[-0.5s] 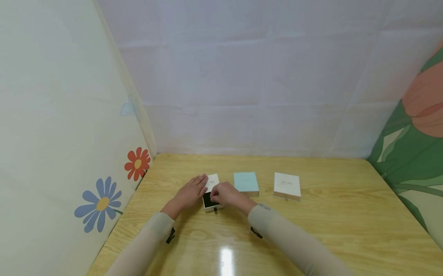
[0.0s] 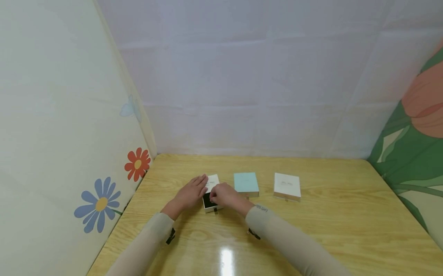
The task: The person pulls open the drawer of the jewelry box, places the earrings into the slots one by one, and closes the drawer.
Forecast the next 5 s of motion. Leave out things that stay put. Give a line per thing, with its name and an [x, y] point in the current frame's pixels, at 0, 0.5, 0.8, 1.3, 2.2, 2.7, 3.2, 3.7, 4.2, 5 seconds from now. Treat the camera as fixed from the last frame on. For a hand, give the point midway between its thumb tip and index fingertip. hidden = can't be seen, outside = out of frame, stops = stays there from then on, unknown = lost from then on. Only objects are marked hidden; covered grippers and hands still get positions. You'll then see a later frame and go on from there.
right hand: [213, 203] [213, 205] [213, 205] [213, 205] [213, 201] [218, 209] [220, 216] [220, 216] [217, 216] [216, 216]

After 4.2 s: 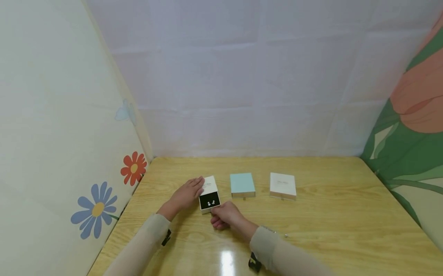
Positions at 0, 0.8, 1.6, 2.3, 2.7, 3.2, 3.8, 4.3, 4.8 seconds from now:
right hand: [214, 217] [213, 217] [212, 212] [212, 210] [211, 209] [211, 208] [212, 205] stops

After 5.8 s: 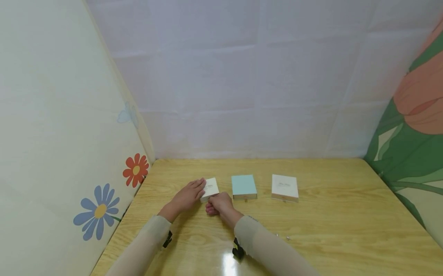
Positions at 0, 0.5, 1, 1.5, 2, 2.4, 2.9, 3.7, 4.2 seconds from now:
right hand: [212, 203] [212, 204] [214, 204] [219, 205] [231, 206] [240, 206] [247, 207] [248, 203] [246, 202]

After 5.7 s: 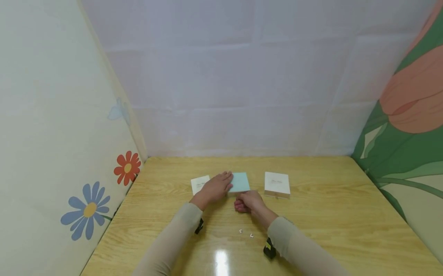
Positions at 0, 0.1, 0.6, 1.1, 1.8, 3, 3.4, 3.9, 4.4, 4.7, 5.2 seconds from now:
right hand: [240, 201] [240, 201] [241, 202] [240, 204] [241, 206] [242, 210] [242, 212] [242, 214] stops

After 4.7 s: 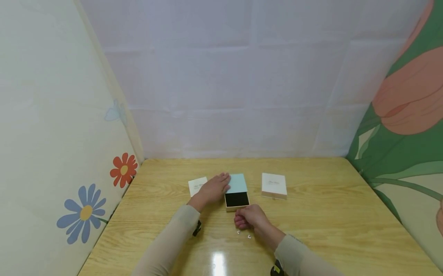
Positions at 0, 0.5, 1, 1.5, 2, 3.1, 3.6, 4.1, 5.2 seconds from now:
silver crescent earring: [238, 232] [238, 232] [238, 232] [238, 232] [238, 232] [238, 231] [237, 232] [239, 225] [236, 214]
right hand: [239, 217] [239, 218] [241, 221] [240, 228] [240, 235] [241, 237] [241, 237] [242, 231] [240, 218]

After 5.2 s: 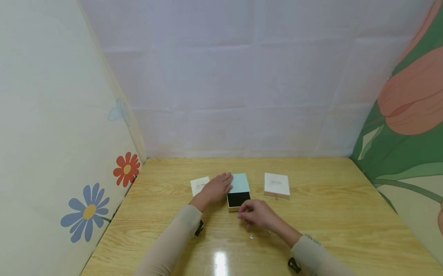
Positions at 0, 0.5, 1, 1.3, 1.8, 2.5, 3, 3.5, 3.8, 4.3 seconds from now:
silver crescent earring: [239, 214] [238, 209] [237, 203] [238, 202] [237, 200] [234, 200] [233, 200] [233, 200] hidden hidden
right hand: [242, 218] [242, 213] [241, 208] [241, 206] [240, 203] stops

